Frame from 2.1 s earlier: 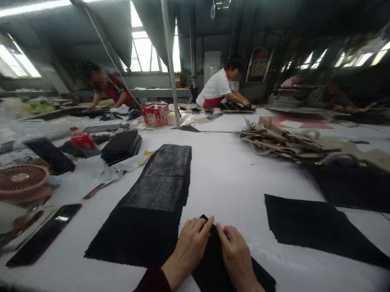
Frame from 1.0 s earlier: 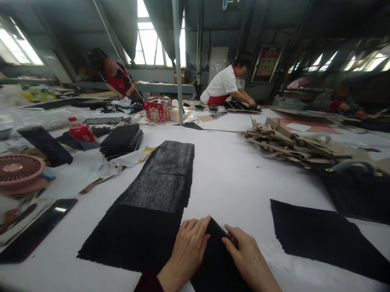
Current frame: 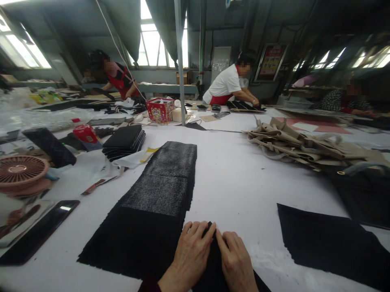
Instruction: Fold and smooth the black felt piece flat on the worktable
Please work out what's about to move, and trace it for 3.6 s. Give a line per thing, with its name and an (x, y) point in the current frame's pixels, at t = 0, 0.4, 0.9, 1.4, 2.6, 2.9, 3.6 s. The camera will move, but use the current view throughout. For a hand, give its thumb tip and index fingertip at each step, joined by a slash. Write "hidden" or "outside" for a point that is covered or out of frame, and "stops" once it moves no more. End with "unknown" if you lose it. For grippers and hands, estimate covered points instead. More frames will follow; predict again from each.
black felt piece: (214, 269) (214, 269) (214, 269) (216, 276) outside outside outside
left hand: (207, 238)/(217, 225) (207, 239)/(216, 226) (205, 239)/(217, 226) (206, 238)/(217, 224) (211, 249)/(229, 239) (215, 251)/(231, 244) (225, 266)/(243, 259)
right hand: (223, 243)/(216, 229) (222, 243)/(215, 231) (222, 244)/(215, 231) (224, 243)/(215, 234) (249, 272)/(237, 260) (259, 287)/(247, 273) outside

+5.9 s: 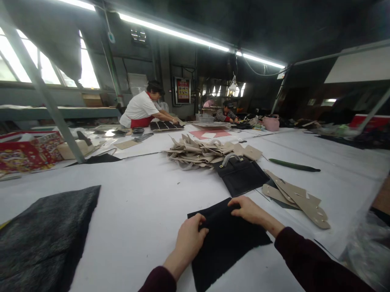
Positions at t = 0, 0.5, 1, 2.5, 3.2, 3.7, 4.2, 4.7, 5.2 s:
black felt piece: (227, 238) (224, 232) (221, 227) stops
left hand: (203, 232)/(205, 224) (135, 278)/(132, 273) outside outside outside unknown

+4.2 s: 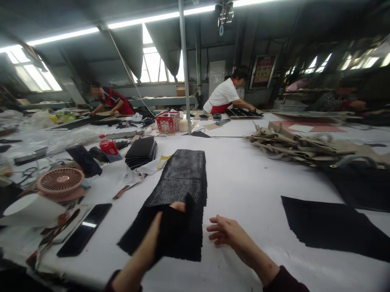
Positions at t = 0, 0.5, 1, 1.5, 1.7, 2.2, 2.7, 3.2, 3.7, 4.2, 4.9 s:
black felt piece: (173, 227) (265, 257) (250, 247) (245, 237) (244, 235) (244, 235) (246, 240) (255, 252) (263, 267) (271, 278) (282, 288)
left hand: (194, 217)/(197, 218) (240, 241)/(244, 233) (238, 227)/(244, 225) (234, 223)/(241, 214) (233, 223)/(240, 214) (233, 223)/(239, 214) (234, 221)/(240, 209) (236, 225)/(244, 216) (237, 228)/(248, 219) (239, 233)/(250, 223) (244, 238)/(262, 234)
right hand: (217, 215)/(208, 223) (249, 225)/(251, 229) (249, 224)/(242, 219) (248, 227)/(240, 216) (247, 227)/(240, 217) (247, 227)/(240, 218) (247, 227)/(240, 219) (254, 229)/(245, 222) (259, 236)/(250, 229) (270, 247)/(260, 239) (289, 269)/(279, 258)

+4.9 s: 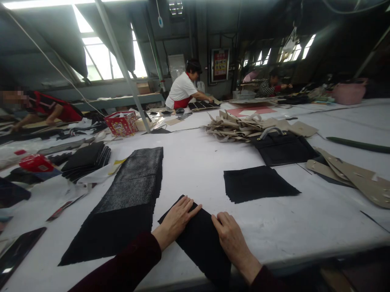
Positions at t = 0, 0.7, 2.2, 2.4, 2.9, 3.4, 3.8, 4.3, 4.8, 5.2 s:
black felt piece: (199, 239) (203, 241) (210, 240) (210, 239) (204, 227) (235, 207) (255, 181) (255, 181) (236, 180) (236, 180)
left hand: (188, 213)/(202, 205) (193, 216)/(209, 211) (202, 224)/(225, 221) (200, 223)/(222, 219) (202, 212)/(203, 208) (212, 207)/(216, 204) (235, 178)/(235, 172) (222, 185)/(223, 176) (136, 220)/(138, 219) (128, 220)/(134, 219)
right hand: (218, 224)/(211, 219) (227, 230)/(219, 223) (244, 242)/(235, 224) (232, 240)/(227, 225) (233, 222)/(227, 214) (247, 209)/(241, 206) (263, 169)/(259, 168) (245, 179)/(243, 170) (210, 195)/(209, 183) (151, 215)/(148, 215)

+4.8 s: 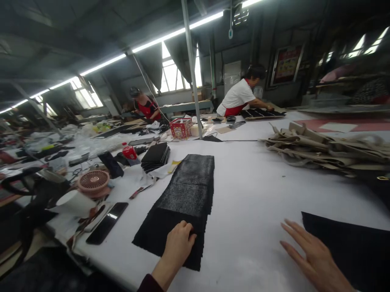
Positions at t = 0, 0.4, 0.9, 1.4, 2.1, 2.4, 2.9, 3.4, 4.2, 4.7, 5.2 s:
black felt piece: (169, 236) (167, 235) hidden hidden (238, 271) (234, 268) (234, 263) (234, 262) (235, 273) (242, 290) outside
right hand: (285, 246)/(280, 225) (209, 240)/(203, 236) (195, 230)/(192, 233) (215, 220)/(210, 229) (244, 235)/(238, 235) (242, 240)/(235, 232) (241, 241)/(234, 230) (240, 241)/(233, 230) (245, 245)/(236, 234) (257, 260)/(247, 246) (267, 275)/(256, 260)

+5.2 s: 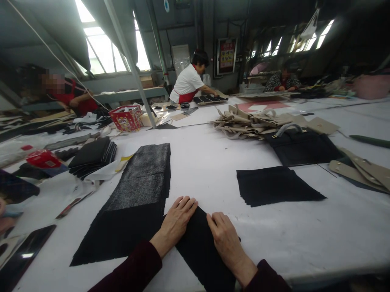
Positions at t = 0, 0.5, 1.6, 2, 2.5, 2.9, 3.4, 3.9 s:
black felt piece: (202, 249) (205, 250) (208, 252) (208, 252) (208, 250) (207, 248) (204, 241) (234, 220)
left hand: (186, 213)/(199, 204) (187, 217)/(204, 207) (190, 219)/(214, 215) (190, 219)/(214, 216) (189, 219)/(214, 217) (186, 219)/(208, 213) (196, 209)/(199, 204) (222, 204)/(216, 204)
right hand: (213, 223)/(206, 216) (222, 231)/(214, 224) (238, 248)/(230, 238) (246, 255)/(237, 246) (250, 246)/(240, 233) (229, 250)/(227, 230) (232, 234)/(225, 225) (270, 226)/(260, 221)

